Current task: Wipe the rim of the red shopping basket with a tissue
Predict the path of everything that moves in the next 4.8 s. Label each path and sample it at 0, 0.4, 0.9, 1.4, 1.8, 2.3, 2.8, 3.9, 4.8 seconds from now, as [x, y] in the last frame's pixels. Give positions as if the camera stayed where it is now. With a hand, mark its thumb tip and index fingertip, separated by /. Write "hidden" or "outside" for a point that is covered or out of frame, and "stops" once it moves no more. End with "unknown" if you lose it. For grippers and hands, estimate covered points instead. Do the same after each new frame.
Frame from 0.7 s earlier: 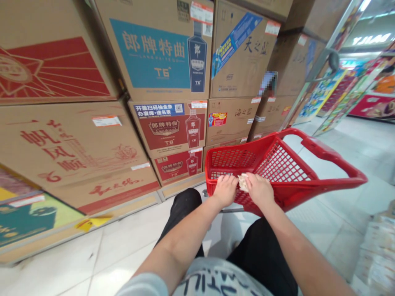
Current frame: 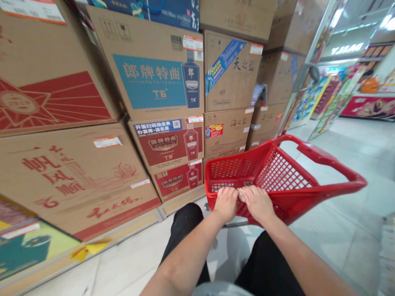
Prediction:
red shopping basket cart: [262, 181] [262, 180] [262, 178] [263, 179] [263, 181] [261, 182] [258, 179] [251, 175] [254, 173]
crumpled white tissue: [241, 195] [240, 195] [247, 195] [241, 194] [245, 191] [247, 193] [241, 188] [229, 183] [240, 184]
left hand: [237, 200]/[239, 193] [237, 201]/[238, 196] [237, 200]/[239, 191] [236, 200]/[239, 193] [241, 206]/[241, 196] [241, 207]/[241, 197] [246, 201]/[242, 189] [229, 184]/[228, 179] [235, 187]/[232, 186]
right hand: [244, 191]/[244, 189] [243, 195]/[243, 191] [248, 184]/[251, 187] [242, 193]/[243, 193] [251, 188]/[251, 190] [252, 188]/[253, 190] [248, 199]/[241, 189] [236, 186]/[231, 179] [246, 188]/[241, 181]

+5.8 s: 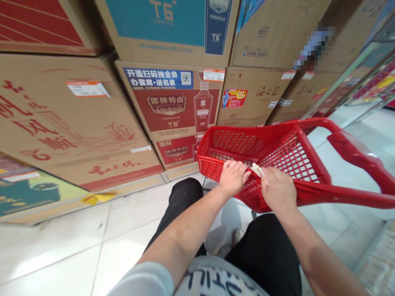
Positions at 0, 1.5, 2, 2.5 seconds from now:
red shopping basket cart: [278, 163] [280, 164] [279, 170] [281, 177]
crumpled white tissue: [258, 171] [255, 172] [257, 169] [271, 174]
left hand: [250, 173]/[246, 170] [257, 181]/[252, 171] [256, 183]/[254, 175] [263, 193]/[257, 183]
right hand: [264, 176]/[262, 169] [259, 176]/[257, 171] [263, 173]/[264, 172] [272, 176]/[276, 179]

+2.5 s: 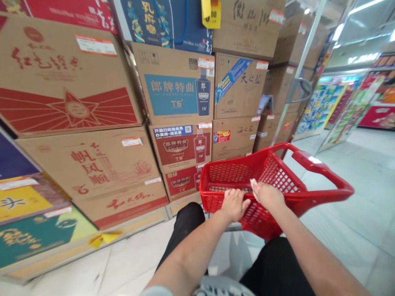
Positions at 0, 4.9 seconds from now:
crumpled white tissue: [254, 187] [262, 186]
right hand: [253, 187]/[259, 191] [262, 187]/[266, 192]

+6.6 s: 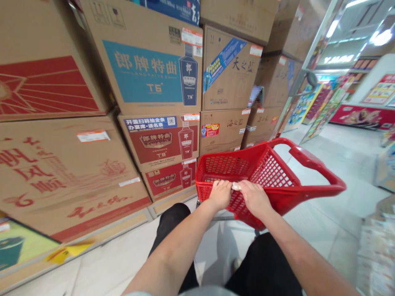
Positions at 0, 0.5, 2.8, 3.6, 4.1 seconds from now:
red shopping basket cart: [256, 181] [260, 180] [250, 192] [245, 190] [246, 192]
crumpled white tissue: [236, 187] [253, 183] hidden [232, 188] [219, 192]
left hand: [232, 190]/[233, 189] [233, 189]/[236, 186] [221, 201]/[222, 197] [218, 194]/[218, 198] [214, 195]/[214, 199]
right hand: [245, 188]/[243, 183] [253, 186]/[252, 182] unknown

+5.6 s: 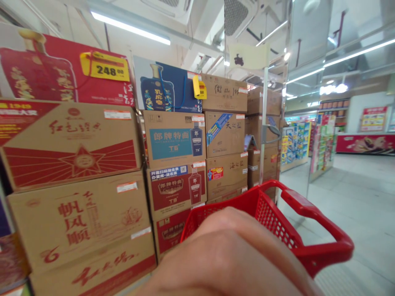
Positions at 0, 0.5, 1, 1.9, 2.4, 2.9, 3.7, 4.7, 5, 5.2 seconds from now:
red shopping basket cart: hidden hidden [256, 234] [257, 230] [255, 228] [255, 222] [261, 230] [261, 236] [262, 234] [265, 236]

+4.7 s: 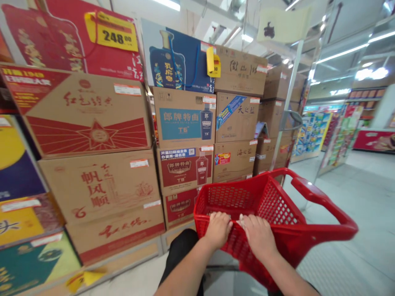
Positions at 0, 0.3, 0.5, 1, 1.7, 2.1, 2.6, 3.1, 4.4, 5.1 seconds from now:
red shopping basket cart: [262, 218] [264, 216] [266, 218] [266, 214] [264, 216] [270, 210] [279, 213] [278, 216] [277, 220] [290, 223]
crumpled white tissue: [241, 223] [246, 221] [246, 226] [260, 221] [268, 222] [274, 218] [275, 217] [264, 213] [284, 230] [301, 244]
left hand: [231, 222]/[230, 224] [233, 223]/[231, 225] [235, 223]/[233, 225] [236, 224]/[233, 225] [237, 221]/[234, 221] [243, 217]/[241, 217] [247, 212]/[246, 202] [248, 219]/[250, 204] [275, 232]/[272, 217] [278, 223]/[279, 217]
right hand: [246, 220]/[247, 218] [249, 220]/[250, 219] [250, 221]/[251, 221] [260, 219]/[265, 222] [268, 216]/[273, 220] [275, 214]/[277, 216] [281, 219]/[275, 213] [270, 213]/[268, 211] [287, 230]/[285, 225] [309, 246]/[300, 238]

